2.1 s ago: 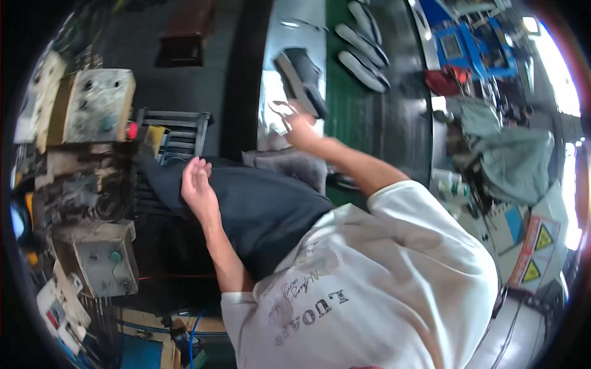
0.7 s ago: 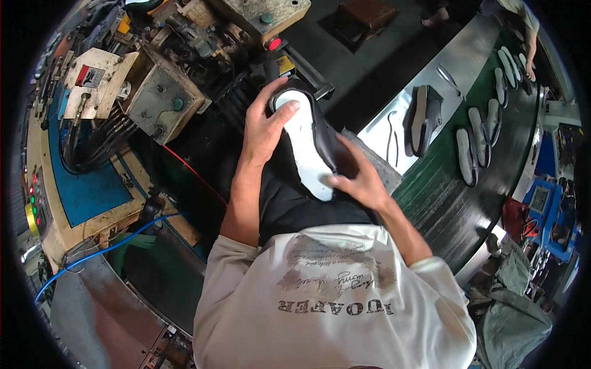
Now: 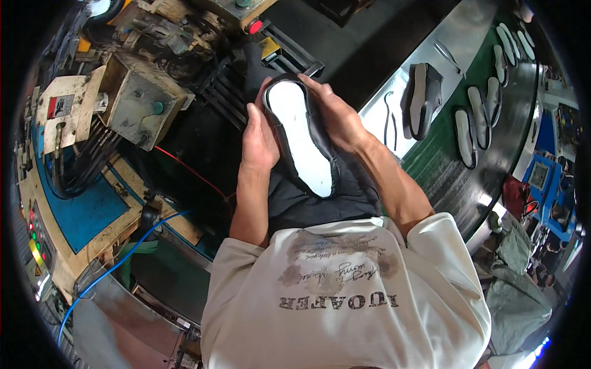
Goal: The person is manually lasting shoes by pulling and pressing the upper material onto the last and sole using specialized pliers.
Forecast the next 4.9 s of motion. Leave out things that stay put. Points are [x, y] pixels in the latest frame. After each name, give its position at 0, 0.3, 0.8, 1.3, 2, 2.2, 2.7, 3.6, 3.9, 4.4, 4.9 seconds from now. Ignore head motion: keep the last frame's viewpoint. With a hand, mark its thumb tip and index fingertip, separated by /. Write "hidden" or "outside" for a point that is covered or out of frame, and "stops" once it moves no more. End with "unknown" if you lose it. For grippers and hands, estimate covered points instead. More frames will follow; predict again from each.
black shoe with white insole: [301, 137] [306, 134] [296, 123] [294, 120] [285, 48] [209, 0] [121, 13] hidden hidden hidden [103, 11]
black shoe with white insole: [102, 8] [102, 8] [102, 8] [102, 8] [120, 17] [128, 17] [88, 167] [129, 145] [124, 115] [112, 113] [203, 108]
left hand: [251, 99]/[272, 80] [290, 103]/[276, 85] [261, 87]/[264, 77] [253, 86]/[255, 75] [108, 35]/[130, 27] [128, 17]/[138, 13] [124, 191]/[142, 149] [142, 163]/[174, 127] [136, 133]/[170, 108] [130, 138]/[176, 97] [219, 117]/[218, 92]
right hand: [319, 87]/[300, 79] [302, 101]/[307, 77] [326, 176]/[303, 153] [326, 172]/[307, 154] [320, 120]/[295, 85] [263, 67]/[219, 33] [157, 45]/[128, 32] [123, 31]/[105, 18] [110, 24]/[98, 15] [109, 41]/[98, 27] [221, 55]/[210, 36]

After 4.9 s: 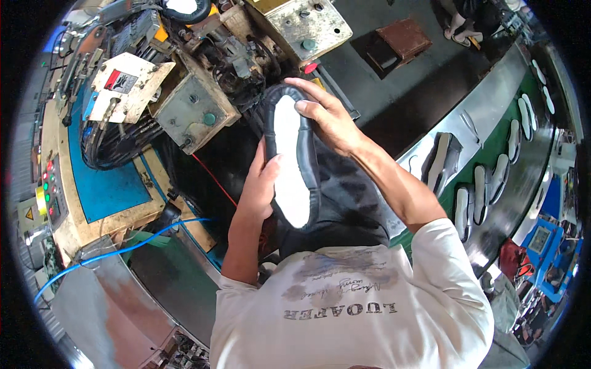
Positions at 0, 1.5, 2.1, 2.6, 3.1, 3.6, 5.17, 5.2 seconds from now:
black shoe with white insole: [291, 157] [284, 214] [185, 272] hidden hidden hidden hidden hidden
black shoe with white insole: [463, 212] [463, 212] [463, 212] [455, 206] [451, 218] [432, 182] [342, 192] [343, 191]
left hand: [281, 156]/[279, 131] [304, 222]/[268, 174] [194, 260]/[181, 267] [199, 223]/[201, 217] [303, 161]/[300, 146] [419, 176]/[416, 162] [314, 164]/[313, 139] [315, 164]/[314, 139]
right hand: [296, 106]/[287, 82] [289, 180]/[293, 136] [349, 160]/[344, 153] [451, 206]/[457, 204] [446, 219]/[462, 216] [430, 192]/[431, 172] [341, 177]/[337, 129] [336, 180]/[333, 128]

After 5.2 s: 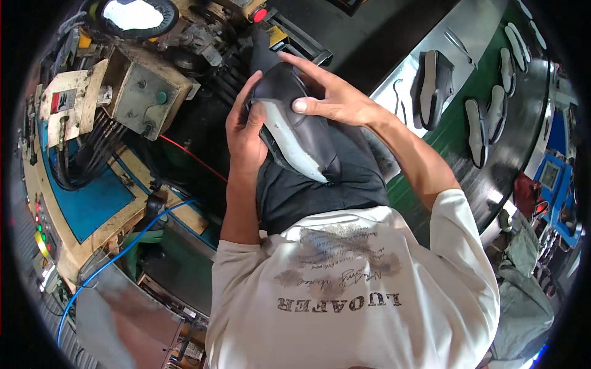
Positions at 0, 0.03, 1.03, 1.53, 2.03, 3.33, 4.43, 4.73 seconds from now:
black shoe with white insole: [134, 16] [134, 16] [134, 16] [134, 16] [134, 16] [182, 194] [196, 122] [205, 120]
black shoe with white insole: [294, 125] [295, 123] [306, 128] [298, 113] [296, 113] [101, 19] hidden hidden
left hand: [259, 102]/[258, 76] [261, 101]/[260, 75] [288, 109]/[278, 92] [300, 148]/[289, 117] [262, 85]/[263, 75] [167, 217]/[198, 170] [179, 131]/[205, 115] [188, 126]/[210, 108]
right hand: [295, 107]/[283, 56] [289, 114]/[276, 55] [296, 112]/[302, 78] [329, 170]/[302, 139] [338, 164]/[309, 151] [157, 42]/[129, 34] [100, 13]/[89, 12] [177, 54]/[186, 44]

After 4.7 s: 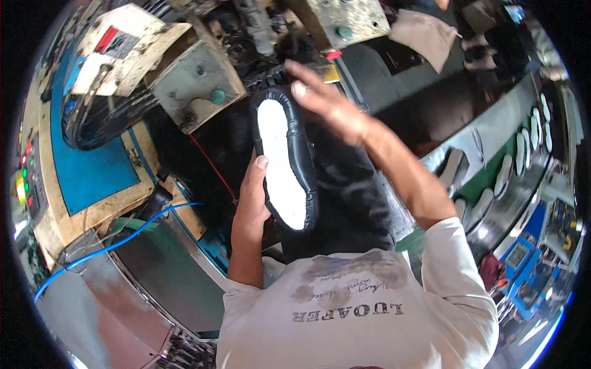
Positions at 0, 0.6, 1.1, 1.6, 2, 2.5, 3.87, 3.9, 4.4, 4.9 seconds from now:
black shoe with white insole: [284, 161] [347, 185] [322, 194] [257, 212] [163, 259] hidden hidden hidden hidden hidden
black shoe with white insole: [459, 209] [459, 209] [459, 209] [459, 209] [459, 209] [450, 219] [357, 196] [360, 198] [366, 199] [375, 204]
left hand: [258, 156]/[278, 142] [335, 218]/[327, 166] [309, 221]/[318, 178] [249, 227]/[257, 202] [166, 256]/[158, 249] [207, 208]/[202, 197] [350, 164]/[348, 131] [352, 167]/[352, 134] [365, 163]/[360, 140] [369, 182]/[372, 155]
right hand: [294, 89]/[286, 68] [368, 125]/[349, 109] [358, 195]/[336, 175] [293, 233]/[286, 198] [358, 183]/[350, 175] [442, 235]/[459, 230] [365, 206]/[381, 173] [362, 203]/[383, 164] [359, 185]/[377, 149] [385, 204]/[389, 140]

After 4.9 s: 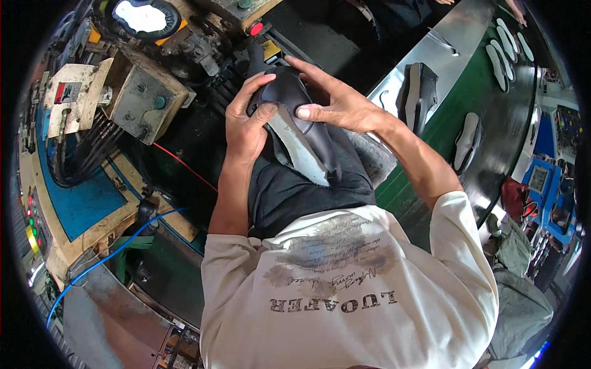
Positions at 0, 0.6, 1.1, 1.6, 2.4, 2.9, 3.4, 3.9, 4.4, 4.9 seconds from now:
black shoe with white insole: [297, 127] [306, 132] [306, 124] [300, 119] [269, 125] [269, 120] [266, 117] [268, 117] [264, 120] [265, 121]
metal lasting pliers: [383, 101] [383, 101] [383, 101] [383, 101] [383, 106] [295, 99] [278, 109] [286, 104] [285, 119] [287, 143]
left hand: [277, 105]/[272, 79] [286, 86]/[282, 72] [286, 92]/[279, 81] [275, 132]/[274, 109] [270, 133]/[254, 118] [274, 127]/[248, 120] [274, 130]/[245, 120] [262, 110]/[251, 116] [287, 151]/[254, 133] [291, 157]/[252, 134]
right hand: [297, 118]/[288, 60] [284, 103]/[283, 70] [291, 93]/[290, 69] [340, 96]/[338, 88] [378, 123]/[390, 116] [309, 105]/[322, 115] [293, 118]/[305, 111] [304, 109]/[318, 105] [311, 123]/[312, 114] [317, 139]/[305, 118]

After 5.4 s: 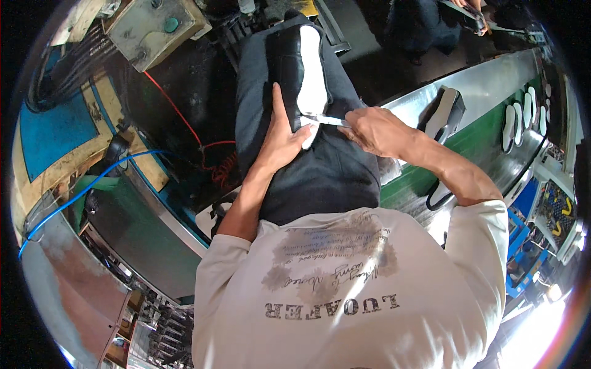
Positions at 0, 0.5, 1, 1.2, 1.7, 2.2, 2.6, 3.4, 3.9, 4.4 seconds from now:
black shoe with white insole: [304, 85] [301, 88] [301, 88] [300, 90] [297, 91] [298, 89] [294, 100] [303, 90] [308, 84] [313, 89]
metal lasting pliers: [326, 119] [318, 104] [325, 102] [325, 77] [313, 86] [316, 63] [335, 86] [357, 97] [319, 101] [344, 87]
left hand: [308, 127]/[274, 86] [297, 119]/[272, 90] [295, 98]/[276, 82] [298, 105]/[272, 84] [301, 119]/[268, 82] [305, 133]/[270, 87] [282, 139]/[264, 89] [313, 77]/[300, 50] [307, 119]/[275, 79] [306, 100]/[286, 74]
right hand: [346, 132]/[360, 131] [334, 118]/[347, 117] [337, 117]/[352, 114] [334, 97]/[347, 95] [323, 103]/[337, 99] [322, 80]/[337, 81] [337, 115]/[349, 117] [360, 118]/[368, 124] [332, 113]/[344, 107] [352, 104]/[362, 109]

